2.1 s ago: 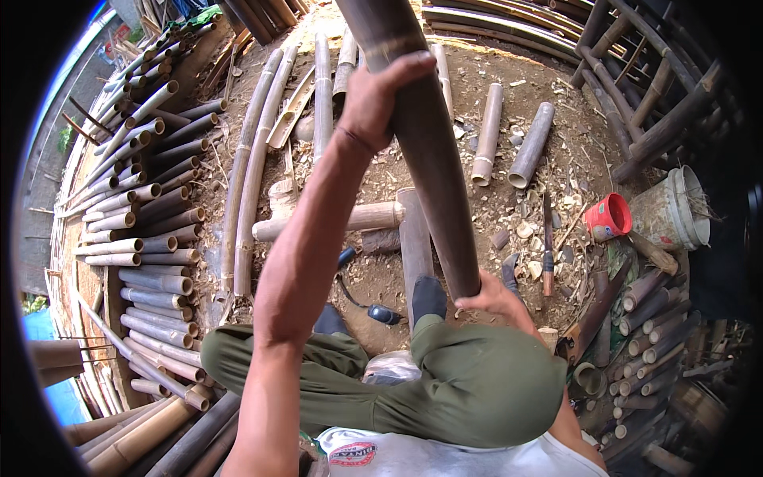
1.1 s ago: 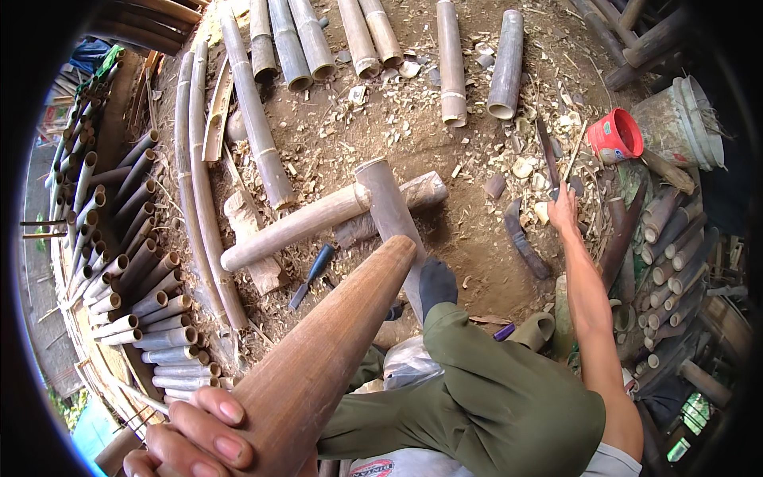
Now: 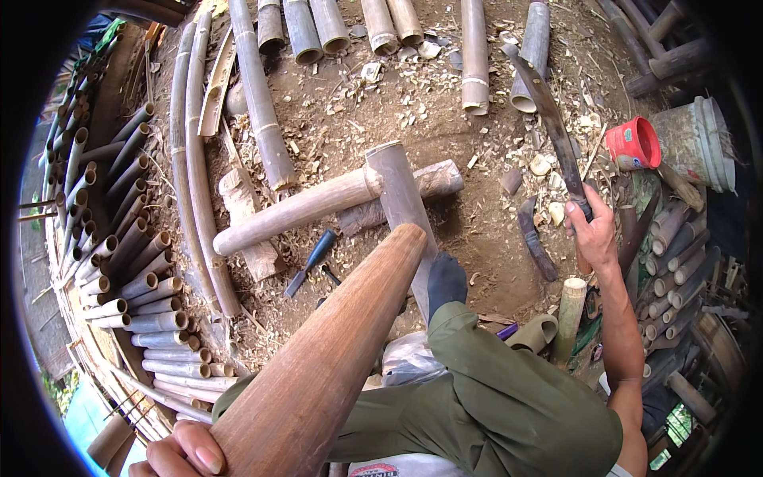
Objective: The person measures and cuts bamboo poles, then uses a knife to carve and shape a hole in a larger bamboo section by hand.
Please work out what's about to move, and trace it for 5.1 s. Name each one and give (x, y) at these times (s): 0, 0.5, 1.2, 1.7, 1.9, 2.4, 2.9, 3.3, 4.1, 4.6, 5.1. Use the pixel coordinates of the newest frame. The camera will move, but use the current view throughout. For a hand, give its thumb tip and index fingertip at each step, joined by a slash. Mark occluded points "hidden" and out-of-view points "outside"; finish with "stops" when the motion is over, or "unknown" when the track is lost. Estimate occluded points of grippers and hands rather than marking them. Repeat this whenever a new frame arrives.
long brown bamboo pole: (310, 376) (310, 369) (310, 368) (306, 379) (299, 382) (322, 402) (197, 129) (189, 190) (197, 168) stops
machete with wooden handle: (564, 157) (556, 160) (540, 159) (479, 208) (492, 200) (497, 239) (576, 203) (599, 231) (662, 182) (618, 228) (593, 268)
T-shaped joined bamboo frame: (401, 196) (401, 196) (401, 196) (401, 196) (401, 196) (401, 196) (401, 196) (401, 196) (401, 196) (407, 213) (401, 195)
right hand: (569, 203)/(568, 183) (563, 205)/(562, 189) (553, 204)/(551, 187) (499, 214)/(504, 203) (518, 204)/(525, 195) (515, 238)/(518, 229) (584, 233)/(584, 197) (592, 280)/(601, 254) (674, 200)/(680, 187) (605, 265)/(616, 250) (571, 305)/(586, 282)

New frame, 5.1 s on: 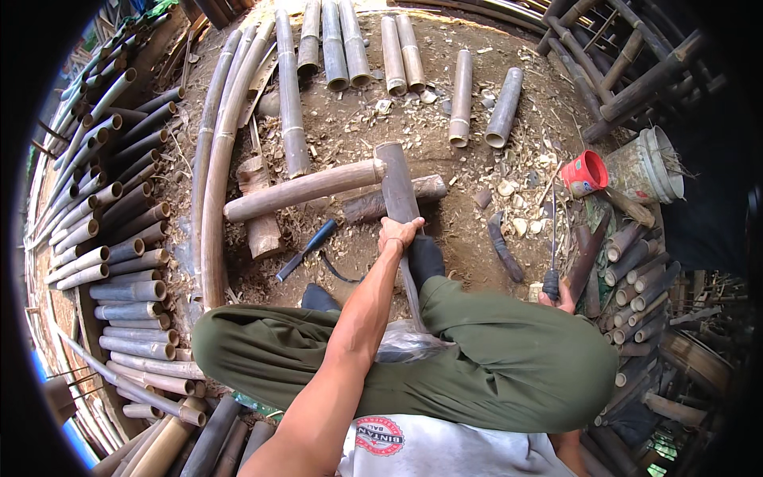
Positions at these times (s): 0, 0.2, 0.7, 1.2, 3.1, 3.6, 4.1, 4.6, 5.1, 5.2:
machete with wooden handle: (554, 250) (526, 210) (369, 122) (340, 155) (356, 209) (361, 207) (358, 216) (368, 203) (367, 236) (366, 254)
green bamboo mallet: (536, 292) (536, 292) (536, 292) (557, 300) (481, 115) (436, 170) (431, 190) (466, 148) (508, 159) (505, 156)
left hand: (422, 221)/(388, 223) (420, 221)/(383, 224) (376, 167)/(372, 166) (324, 168)/(308, 179) (339, 216)/(319, 219) (345, 214)/(316, 223) (346, 214)/(312, 226) (342, 208)/(307, 212) (345, 254)/(333, 246) (341, 269)/(333, 260)
right hand: (540, 295)/(551, 278) (516, 267)/(533, 239) (496, 281)/(533, 258) (547, 337)/(558, 321) (471, 161)/(490, 111) (471, 200)/(475, 156) (470, 227)/(466, 176) (478, 203)/(487, 148) (506, 212)/(517, 174) (503, 212)/(514, 172)

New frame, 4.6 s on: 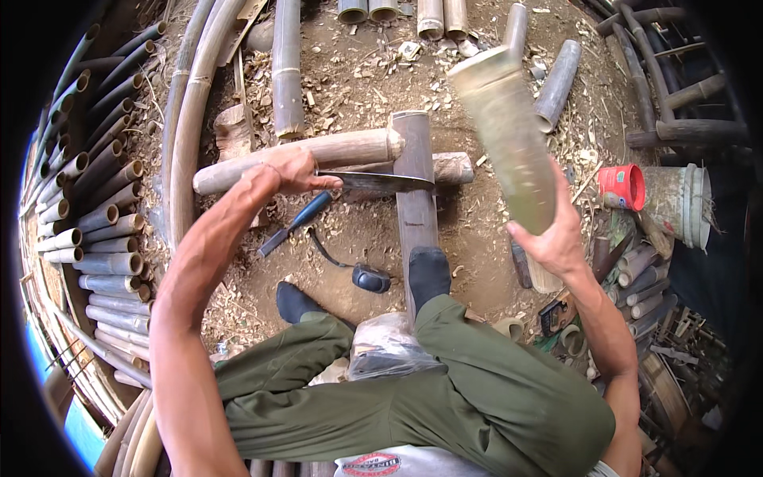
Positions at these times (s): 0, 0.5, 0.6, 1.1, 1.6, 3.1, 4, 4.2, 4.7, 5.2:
machete with wooden handle: (360, 181) (356, 225) (354, 244) (350, 245) (348, 245) (348, 228) (344, 229) (345, 220) (347, 223) (317, 159)
green bamboo mallet: (515, 155) (566, 187) (565, 184) (557, 185) (505, 196) (479, 230) (433, 335) (484, 219) (462, 282) (510, 250)
left hand: (326, 189)/(281, 189) (328, 248)/(313, 236) (323, 262)/(314, 250) (314, 265)/(310, 253) (311, 264)/(306, 254) (305, 248)/(307, 234) (307, 241)/(303, 233) (310, 239)/(304, 230) (323, 245)/(312, 229) (306, 198)/(294, 212)
right hand: (508, 222)/(538, 152) (540, 246)/(563, 192) (538, 246)/(561, 189) (538, 243)/(562, 180) (512, 264)/(535, 185) (498, 265)/(474, 237) (484, 305)/(460, 278) (502, 272)/(483, 241) (507, 290)/(495, 241) (526, 310)/(541, 257)

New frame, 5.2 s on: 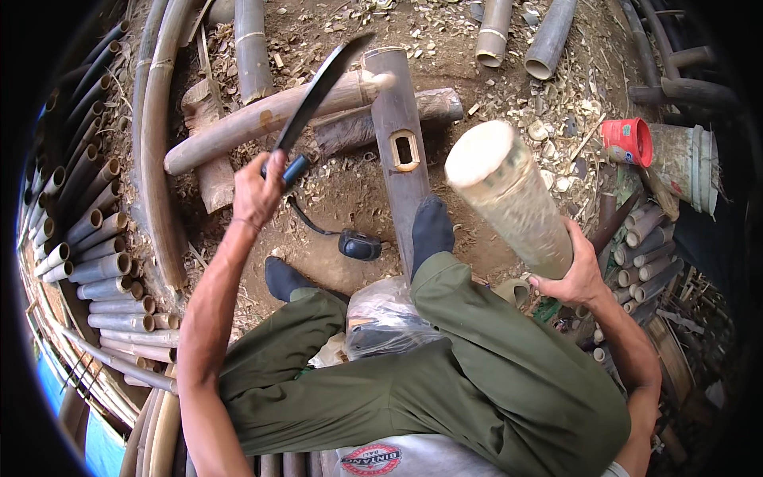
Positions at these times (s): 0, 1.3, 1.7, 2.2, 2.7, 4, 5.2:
machete with wooden handle: (300, 116) (334, 142) (332, 140) (331, 175) (335, 193) (341, 198) (340, 175)
green bamboo mallet: (519, 209) (454, 102) (442, 97) (538, 94) (439, 142) (443, 267) (456, 241)
left hand: (289, 158)/(280, 175) (309, 149)/(276, 156) (311, 152)/(274, 162) (309, 191)/(286, 183) (302, 217)/(295, 198) (302, 212)/(297, 197) (299, 195)/(297, 181)
right hand: (536, 277)/(552, 218) (503, 155)/(510, 78) (492, 174)/(501, 98) (513, 148)/(552, 70) (498, 203)/(497, 126) (483, 233)/(451, 218) (496, 209)/(461, 190)

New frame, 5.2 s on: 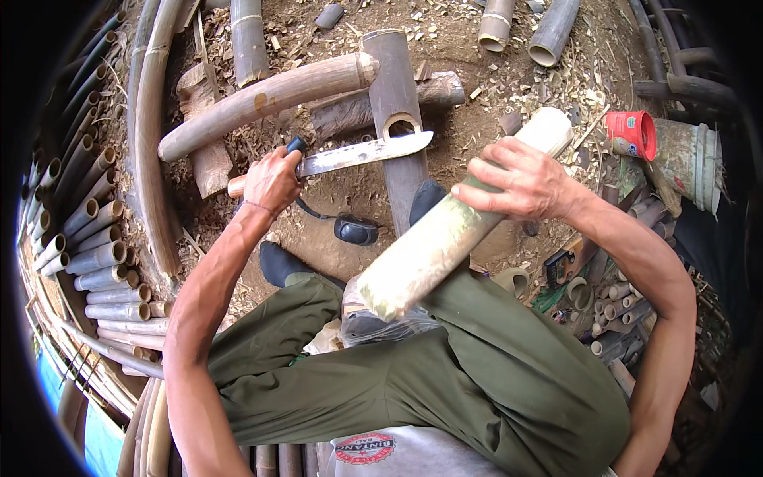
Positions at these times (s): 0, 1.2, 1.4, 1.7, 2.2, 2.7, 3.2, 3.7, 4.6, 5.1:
machete with wooden handle: (336, 159) (321, 138) (319, 192) (285, 20) (293, 22) stops
green bamboo mallet: (453, 227) (435, 129) (488, 132) (482, 206) (491, 213) (489, 219) stops
small curved carving knife: (523, 195) (523, 195) (523, 195) (523, 195) (523, 195) (523, 195) (523, 195) (518, 183) (649, 165) (498, 157)
left hand: (294, 179)/(292, 165) (302, 147)/(277, 156) (294, 182)/(278, 171) (266, 59)/(246, 50) (317, 78)/(301, 48) (310, 105)/(312, 79) (313, 102)/(317, 71) (297, 108)/(303, 71) (353, 154)/(350, 104) (488, 220)/(501, 209)
right hand: (496, 195)/(460, 174) (488, 178)/(488, 101) (495, 196)/(518, 132) (482, 249)/(509, 214) (495, 262)/(518, 242) (417, 212)/(418, 208) (433, 285)/(441, 273) (509, 212)/(528, 197) (654, 151)/(645, 153) (527, 184)/(511, 142)

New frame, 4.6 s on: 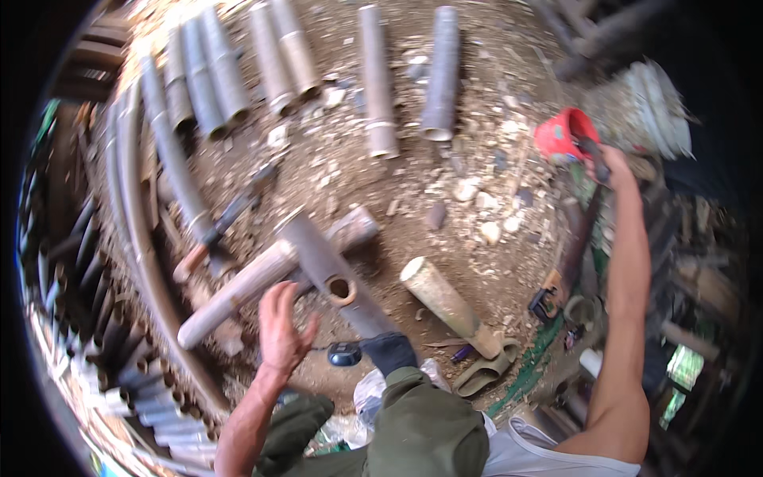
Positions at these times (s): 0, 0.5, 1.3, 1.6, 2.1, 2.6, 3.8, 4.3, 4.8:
small curved carving knife: (593, 157) (406, 289) (362, 331) (365, 298) (363, 292) (352, 264) (313, 339) (327, 312) (380, 317)
left hand: (310, 319)/(290, 289) (405, 349)/(433, 317) (360, 320)/(362, 339) (366, 291)/(388, 301) (362, 283)/(382, 298) (332, 298)/(356, 291) (318, 362)/(311, 359) (301, 324)/(299, 320) (397, 360)/(377, 348)
right hand: (592, 140)/(584, 147) (439, 298)/(414, 269) (361, 347)/(362, 325) (391, 309)/(383, 294) (379, 300)/(374, 292) (361, 293)/(363, 282) (311, 321)/(313, 343) (345, 300)/(329, 303) (368, 313)/(371, 322)

